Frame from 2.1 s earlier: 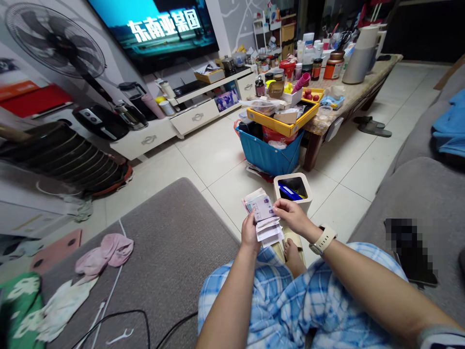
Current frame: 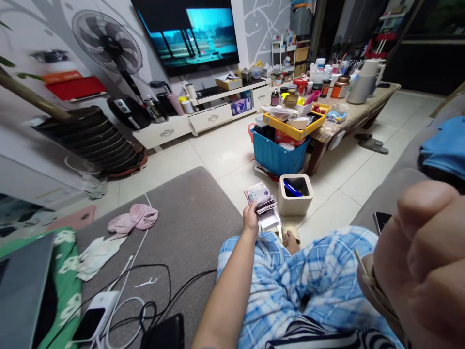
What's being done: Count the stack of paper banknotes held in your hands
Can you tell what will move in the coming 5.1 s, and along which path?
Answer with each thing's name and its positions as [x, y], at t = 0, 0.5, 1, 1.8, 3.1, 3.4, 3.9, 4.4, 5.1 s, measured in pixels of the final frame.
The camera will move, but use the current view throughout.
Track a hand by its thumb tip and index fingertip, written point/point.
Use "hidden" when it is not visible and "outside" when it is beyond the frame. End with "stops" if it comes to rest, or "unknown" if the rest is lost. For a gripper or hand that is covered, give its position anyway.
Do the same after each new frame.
stack of paper banknotes: hidden [265, 207] [270, 196] [279, 202] [274, 201] stops

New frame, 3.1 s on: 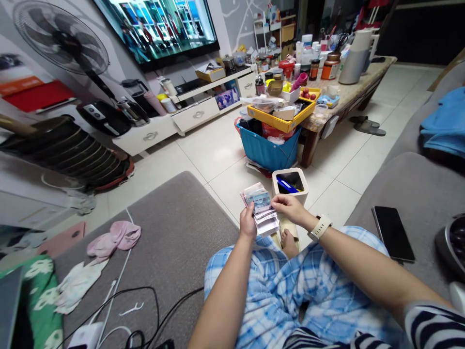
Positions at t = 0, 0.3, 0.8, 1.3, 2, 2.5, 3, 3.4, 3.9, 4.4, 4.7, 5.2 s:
right hand: [271, 205]/[273, 208] [271, 206]/[272, 208] [271, 206]/[276, 202] [272, 202]/[276, 205] [272, 205]/[272, 207] [271, 207]/[271, 209] [270, 208]/[272, 211] [271, 208]/[274, 198] [272, 204]/[273, 205] [272, 204]/[273, 209] stops

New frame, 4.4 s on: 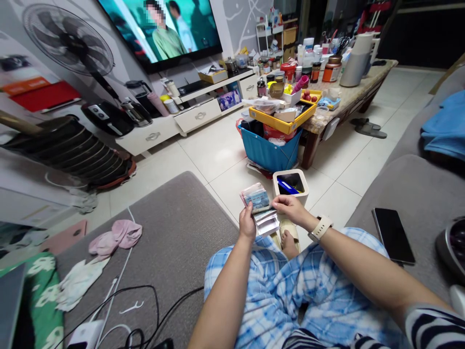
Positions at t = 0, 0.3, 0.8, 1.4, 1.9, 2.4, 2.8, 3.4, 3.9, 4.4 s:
left hand: [252, 202]/[259, 201] [252, 203]/[259, 201] [254, 203]/[259, 201] [261, 207]/[262, 203] [252, 203]/[261, 202] [252, 203]/[260, 202] [251, 203]/[260, 202] [255, 203]/[259, 202] [260, 206]/[261, 202] [251, 203]/[259, 203]
right hand: [272, 205]/[274, 209] [272, 205]/[273, 210] [271, 208]/[273, 211] [273, 203]/[274, 204] [273, 203]/[275, 208] [273, 204]/[275, 209] [272, 205]/[273, 210] [272, 208]/[273, 209] [274, 203]/[274, 200] [273, 203]/[276, 206]

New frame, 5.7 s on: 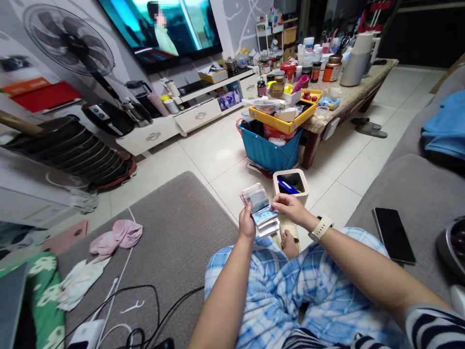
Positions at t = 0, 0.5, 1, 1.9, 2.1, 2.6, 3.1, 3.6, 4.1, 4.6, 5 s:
left hand: [251, 203]/[258, 201] [254, 203]/[259, 200] [257, 204]/[261, 201] [251, 202]/[260, 201] [251, 202]/[259, 201] [251, 203]/[259, 201] [252, 203]/[259, 202] [260, 206]/[261, 202] [253, 203]/[260, 202] stops

